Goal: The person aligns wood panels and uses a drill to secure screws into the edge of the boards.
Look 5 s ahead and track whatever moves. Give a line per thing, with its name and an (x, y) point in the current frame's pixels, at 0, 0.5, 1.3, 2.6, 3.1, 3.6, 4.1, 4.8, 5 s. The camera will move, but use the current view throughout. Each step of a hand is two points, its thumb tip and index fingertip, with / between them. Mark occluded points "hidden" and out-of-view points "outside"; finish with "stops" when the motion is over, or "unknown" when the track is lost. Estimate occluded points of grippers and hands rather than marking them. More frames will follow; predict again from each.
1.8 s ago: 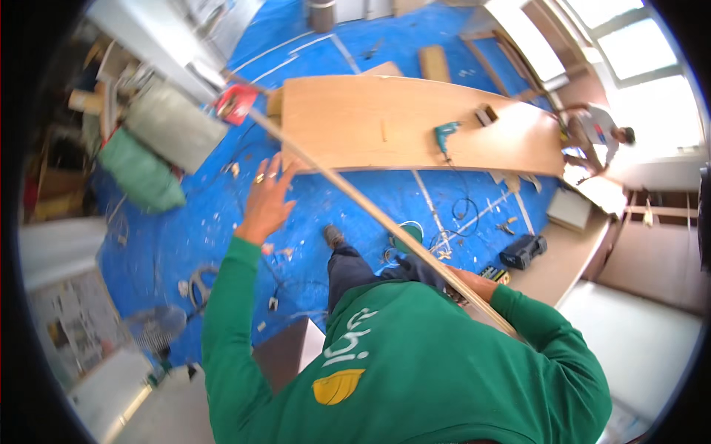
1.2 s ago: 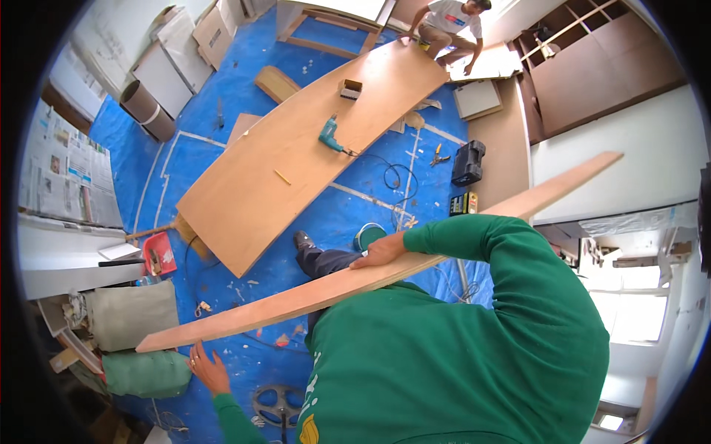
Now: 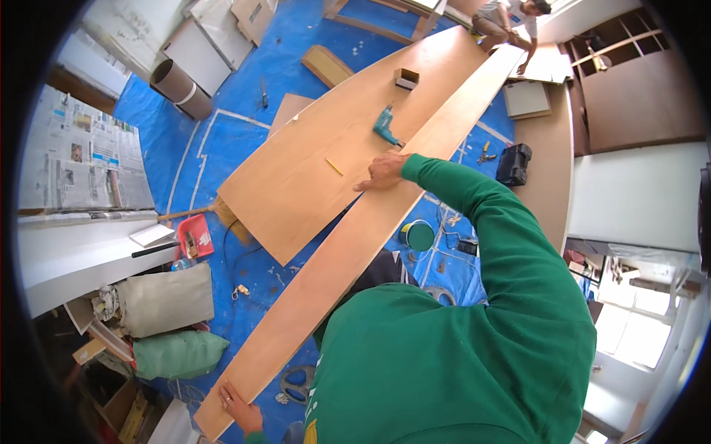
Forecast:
long narrow plywood plank: (378, 211) (365, 193) (342, 150) (302, 101) (278, 139) (271, 136) (274, 112) (301, 134) (307, 144)
large wood-grain panel: (355, 135) (355, 135) (355, 135) (355, 135) (355, 135) (293, 193) (310, 176) (355, 173) (357, 179)
left hand: (247, 403)/(224, 382) (263, 379)/(238, 356) (286, 254)/(279, 231) (197, 215)/(200, 214) (208, 199)/(212, 199) (209, 200)/(214, 204) (195, 188)/(201, 198) (232, 210)/(234, 213) (239, 223)/(242, 225)
right hand: (357, 190)/(382, 181) (370, 145)/(396, 142) (299, 225)/(302, 238) (255, 330)/(263, 324) (215, 333)/(212, 345) (274, 245)/(268, 245) (282, 254)/(276, 251) (313, 285)/(308, 278) (320, 291)/(313, 285)

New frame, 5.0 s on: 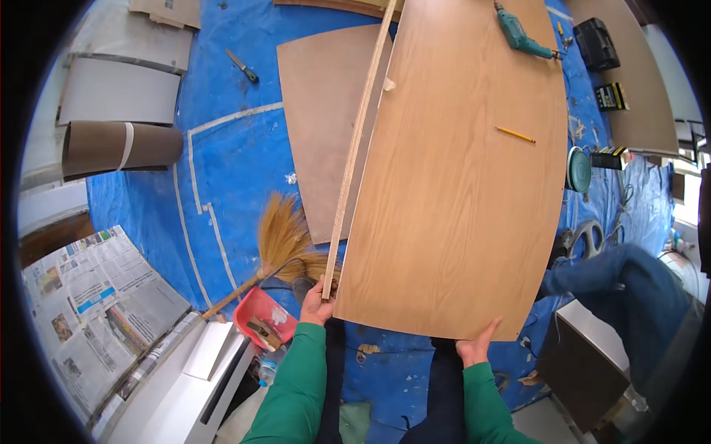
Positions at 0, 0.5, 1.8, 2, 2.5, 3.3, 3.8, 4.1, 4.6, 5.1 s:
long narrow plywood plank: (366, 94) (407, 138) (419, 232) (423, 231) (416, 215) (405, 218) (418, 127) (416, 123) (404, 197) (405, 191)
large wood-grain panel: (475, 117) (493, 146) (504, 218) (502, 213) (488, 198) (487, 195) (490, 138) (498, 134) (489, 177) (489, 174)
left hand: (322, 274)/(330, 276) (367, 295)/(381, 292) (388, 315)/(400, 314) (392, 320)/(404, 319) (389, 306)/(401, 304) (385, 295)/(396, 291) (385, 296)/(394, 293) (388, 298)/(397, 296) (386, 300)/(393, 295) (385, 304)/(392, 298)
right hand: (503, 317)/(481, 307) (514, 311)/(495, 303) (487, 320)/(463, 311) (485, 318)/(461, 309) (475, 310)/(454, 298) (467, 301)/(446, 293) (463, 302)/(440, 299) (464, 300)/(446, 308) (459, 298)/(448, 299) (458, 300)/(448, 301)

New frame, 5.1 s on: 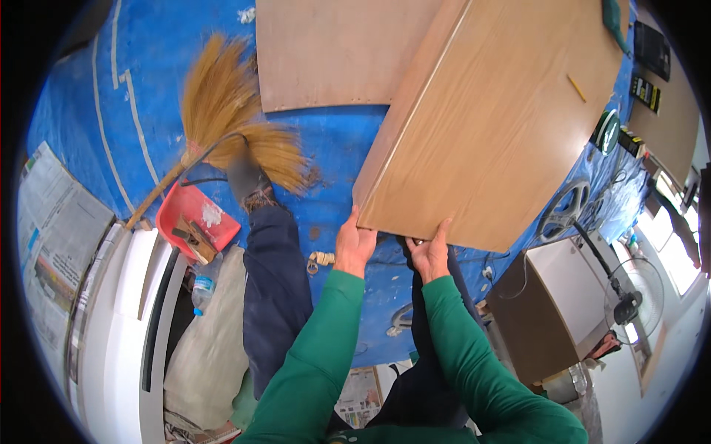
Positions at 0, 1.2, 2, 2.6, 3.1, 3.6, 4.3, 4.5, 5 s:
long narrow plywood plank: (431, 55) (437, 23) hidden hidden hidden hidden hidden hidden hidden
large wood-grain panel: (524, 83) (525, 124) stops
left hand: (352, 209)/(362, 202) (275, 283)/(271, 264) unknown
right hand: (450, 222)/(431, 216) (415, 261)/(416, 266) outside unknown

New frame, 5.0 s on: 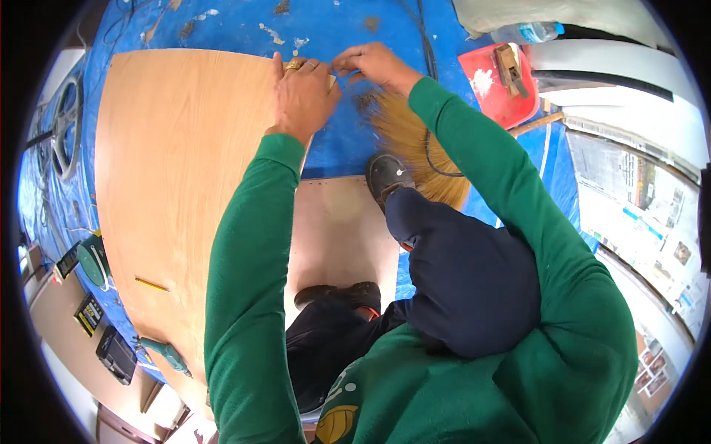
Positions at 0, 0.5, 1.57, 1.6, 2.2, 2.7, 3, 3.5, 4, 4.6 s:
left hand: (335, 85)/(327, 73) (334, 89)/(323, 85) (329, 95)/(324, 82) (328, 96)/(323, 83) (330, 96)/(322, 86) (335, 91)/(327, 82) (326, 94)/(319, 86) (332, 96)/(312, 55) (211, 243)/(193, 230) (232, 355)/(231, 360)
right hand: (345, 64)/(332, 63) (331, 90)/(314, 88) (279, 77)/(264, 72) (277, 84)/(262, 76) (278, 78)/(267, 74) (286, 60)/(277, 69) (295, 75)/(294, 87) (315, 70)/(313, 79) (325, 73)/(320, 73) (313, 64)/(305, 55)

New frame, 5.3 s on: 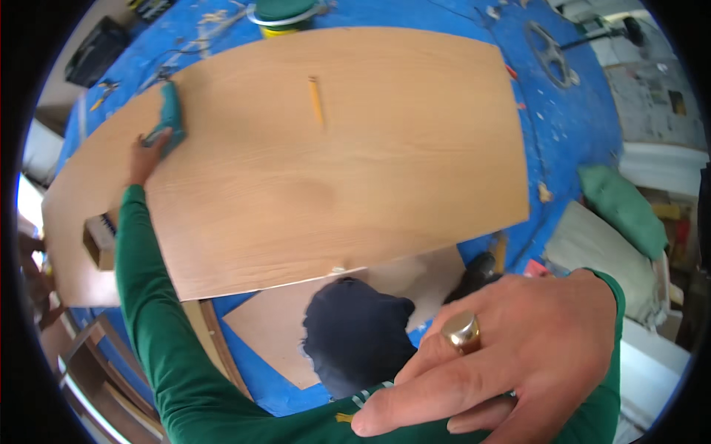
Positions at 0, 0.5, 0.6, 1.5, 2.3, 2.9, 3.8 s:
teal corded drill: (169, 124) (190, 134) (203, 145) (481, 282) (379, 234) (344, 219) (334, 228)
left hand: (166, 134)/(142, 136) (193, 152)/(170, 143) (202, 163)/(179, 153) (343, 300)/(297, 235) (365, 263)/(324, 222) (329, 247)/(314, 208) (354, 441)/(341, 443)
right hand: (442, 416)/outside (516, 265)/(500, 231) (533, 251)/(521, 217) (478, 258)/(489, 213) (436, 164)/(420, 114) (463, 177)/(459, 154) (563, 394)/(567, 397)

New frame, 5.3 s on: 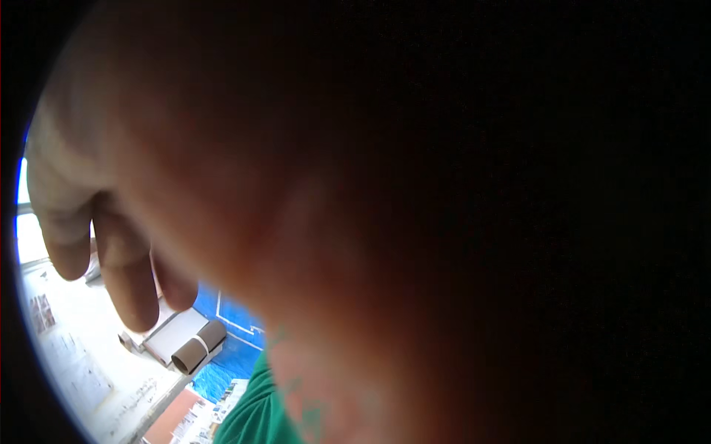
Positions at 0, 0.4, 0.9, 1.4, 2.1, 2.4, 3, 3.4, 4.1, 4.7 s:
left hand: (309, 299)/(302, 299) (352, 305)/(345, 309) (343, 248)/(349, 257) (320, 189)/(307, 211) (328, 177)/(310, 199) (326, 183)/(315, 202) (495, 187)/(502, 187) (470, 203)/(475, 203) (415, 287)/(420, 284) (357, 354)/(354, 357)
right hand: (163, 344)/(135, 286) (342, 29)/(335, 26) (342, 115)/(345, 115) (300, 104)/(297, 101) (283, 110)/(287, 102) (295, 124)/(295, 121) (333, 108)/(323, 108) (347, 106)/(342, 103) (327, 241)/(326, 232) (373, 206)/(378, 194)

